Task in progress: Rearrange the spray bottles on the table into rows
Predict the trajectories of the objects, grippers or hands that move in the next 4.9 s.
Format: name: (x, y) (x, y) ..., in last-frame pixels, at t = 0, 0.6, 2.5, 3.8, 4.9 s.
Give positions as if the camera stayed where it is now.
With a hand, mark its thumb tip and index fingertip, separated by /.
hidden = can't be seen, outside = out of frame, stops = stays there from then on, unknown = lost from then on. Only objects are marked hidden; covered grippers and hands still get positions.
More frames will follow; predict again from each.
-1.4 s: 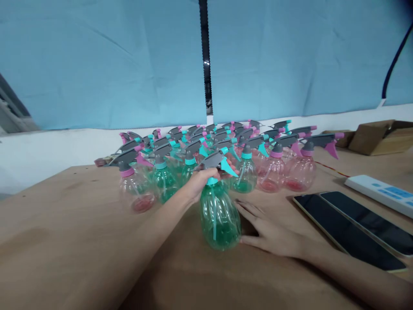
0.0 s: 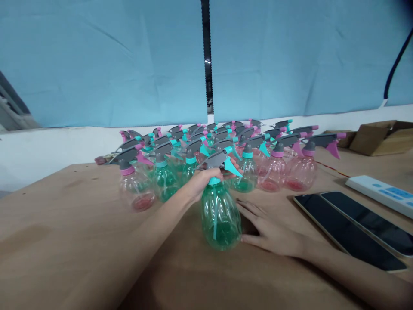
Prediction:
green spray bottle: (220, 205) (239, 215) (272, 164) stops

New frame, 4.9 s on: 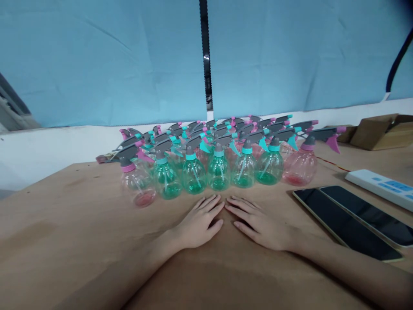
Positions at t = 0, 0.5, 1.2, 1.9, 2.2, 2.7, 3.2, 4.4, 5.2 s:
pink spray bottle: (136, 179) (131, 184) (123, 191) (213, 197) (214, 197) (214, 199) (218, 196) (219, 199) (216, 195)
left hand: (222, 221)/(224, 203) (167, 157)/(167, 148) (116, 166)/(112, 163) (220, 168)/(216, 171) (220, 178)/(211, 153) (227, 182)/(243, 167) (223, 173)/(237, 161) (225, 177)/(239, 166) (218, 172)/(227, 168)
right hand: (236, 225)/(224, 206) (239, 221)/(228, 214) (239, 219)/(227, 211) (238, 219)/(228, 206) stops

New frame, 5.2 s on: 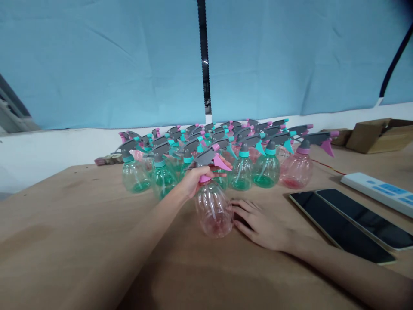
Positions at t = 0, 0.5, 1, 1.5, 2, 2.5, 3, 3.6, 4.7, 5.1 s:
pink spray bottle: (212, 198) (212, 199) (213, 200) (215, 201) (179, 220) (129, 190) (135, 182) stops

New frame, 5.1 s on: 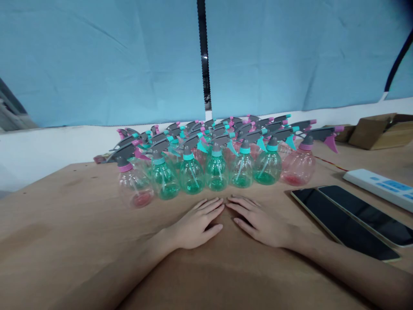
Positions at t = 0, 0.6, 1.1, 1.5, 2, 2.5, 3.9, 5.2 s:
green spray bottle: (164, 173) (164, 173) (164, 173) (164, 173) (159, 185) (203, 199) (207, 197) (209, 200)

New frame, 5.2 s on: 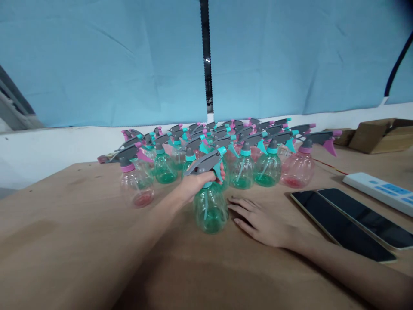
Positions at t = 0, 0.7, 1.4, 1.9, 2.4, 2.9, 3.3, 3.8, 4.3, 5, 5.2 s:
green spray bottle: (210, 199) (208, 196) (208, 197) (209, 199) (198, 205) (162, 187) (163, 177) (166, 173) stops
left hand: (218, 178)/(230, 165) (215, 172)/(227, 156) (216, 174)/(225, 165) (218, 176)/(230, 162) (214, 182)/(223, 171) (168, 179)/(164, 168) (171, 185)/(155, 165) (178, 196)/(184, 184) (219, 223)/(228, 210) stops

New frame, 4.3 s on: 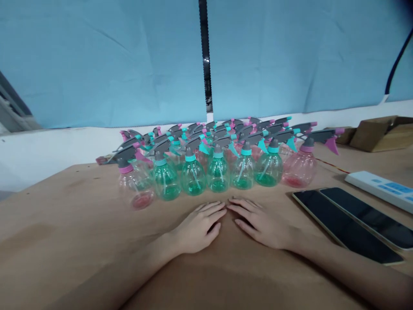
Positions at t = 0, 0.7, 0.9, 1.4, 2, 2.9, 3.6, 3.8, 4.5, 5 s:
green spray bottle: (192, 171) (192, 171) (192, 171) (192, 171) (192, 171) (191, 171) (212, 199) stops
left hand: (219, 224)/(229, 211) (218, 225)/(228, 212) (217, 225)/(227, 212) (217, 224)/(227, 212) (218, 224)/(228, 211) (192, 148)/(193, 139) (217, 165)/(216, 155) (219, 168)/(211, 156) (228, 177)/(239, 157) (222, 174)/(233, 162)

